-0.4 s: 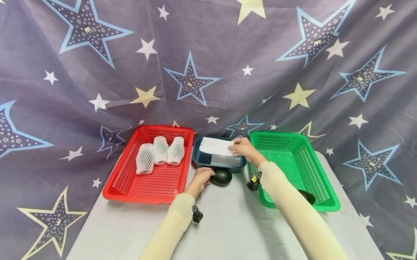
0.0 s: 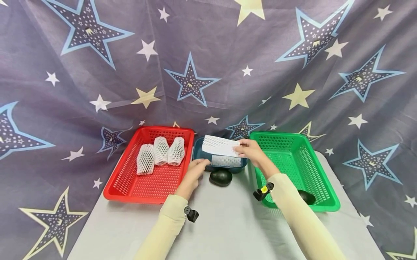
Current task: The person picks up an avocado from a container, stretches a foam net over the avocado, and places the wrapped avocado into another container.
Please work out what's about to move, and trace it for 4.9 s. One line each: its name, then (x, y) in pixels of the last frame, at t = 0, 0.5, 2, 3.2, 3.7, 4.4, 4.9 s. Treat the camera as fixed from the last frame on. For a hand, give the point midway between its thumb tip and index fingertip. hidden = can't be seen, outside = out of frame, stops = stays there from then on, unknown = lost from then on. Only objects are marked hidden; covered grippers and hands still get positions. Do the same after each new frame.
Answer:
white foam net: (220, 146) (223, 158) (217, 160) (226, 165) (226, 160) (230, 173) (232, 177)
left hand: (203, 161) (208, 155) (217, 160) (219, 162) (217, 158) (218, 168) (218, 171)
right hand: (228, 147) (230, 157) (223, 162) (222, 161) (226, 160) (230, 176) (230, 175)

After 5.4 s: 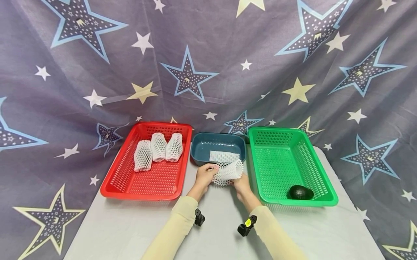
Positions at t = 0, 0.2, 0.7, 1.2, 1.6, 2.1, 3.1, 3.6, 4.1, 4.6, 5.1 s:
white foam net: (228, 173) (225, 173) (223, 173) (220, 173) (219, 171) (219, 173) (221, 177) stops
left hand: (213, 167) (212, 167) (208, 166) (205, 166) (207, 172) (207, 174) (206, 174) (205, 177) (205, 178) stops
right hand: (224, 172) (224, 173) (222, 173) (222, 174) (225, 170) (225, 172) (225, 175) (223, 177) (223, 179) (221, 181) (222, 183)

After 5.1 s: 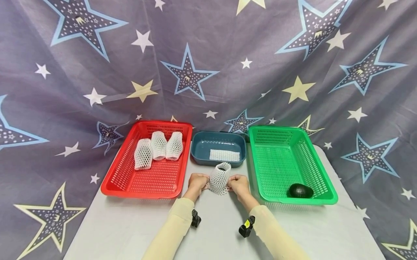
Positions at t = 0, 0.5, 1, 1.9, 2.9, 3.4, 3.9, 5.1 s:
white foam net: (219, 178) (218, 178) (219, 178) (218, 169) (218, 169) (217, 168) (218, 161) (202, 134)
dark avocado: (219, 178) (218, 178) (219, 178) (218, 169) (218, 169) (217, 168) (218, 162) (203, 134)
left hand: (204, 179) (204, 177) (204, 173) (212, 173) (212, 172) (210, 173) (211, 165) (196, 136)
right hand: (222, 182) (222, 180) (219, 178) (220, 173) (218, 177) (218, 175) (220, 167) (207, 144)

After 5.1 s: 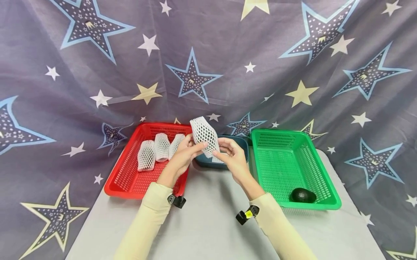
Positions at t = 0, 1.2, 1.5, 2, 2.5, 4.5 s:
white foam net: (205, 136) (163, 136) (164, 145) (168, 157) (173, 164) (174, 171)
dark avocado: (206, 136) (163, 136) (165, 145) (168, 157) (173, 164) (174, 170)
left hand: (199, 138) (157, 136) (158, 144) (164, 159) (169, 165) (171, 153)
right hand: (210, 146) (181, 169) (181, 169) (181, 171) (181, 171) (186, 169)

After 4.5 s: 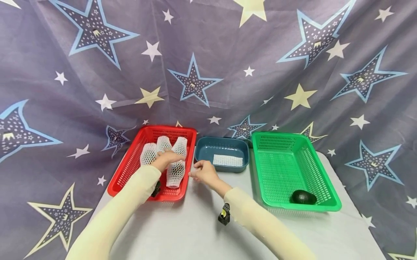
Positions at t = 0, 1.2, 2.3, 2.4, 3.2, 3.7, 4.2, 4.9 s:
dark avocado: (304, 198) (304, 198) (303, 197) (303, 197) (299, 191) (287, 167) (279, 143) (260, 137)
left hand: (173, 154) (256, 177) (256, 179) (256, 179) (255, 179) (256, 178) (256, 178) (242, 144)
right hand: (187, 170) (275, 177) (291, 196) (291, 196) (289, 190) (277, 166) (270, 141) (256, 135)

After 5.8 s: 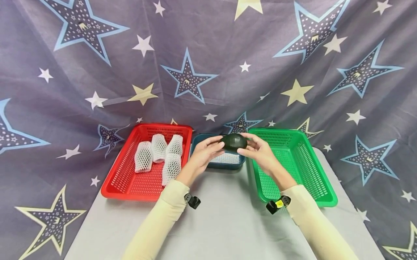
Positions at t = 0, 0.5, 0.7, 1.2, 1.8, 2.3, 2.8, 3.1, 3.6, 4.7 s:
dark avocado: (233, 142) (229, 151) (227, 155) (226, 163) (223, 172) (221, 177) stops
left hand: (218, 141) (215, 148) (215, 152) (214, 160) (212, 170) (210, 173) stops
right hand: (234, 142) (230, 150) (228, 153) (226, 162) (223, 172) (222, 176) stops

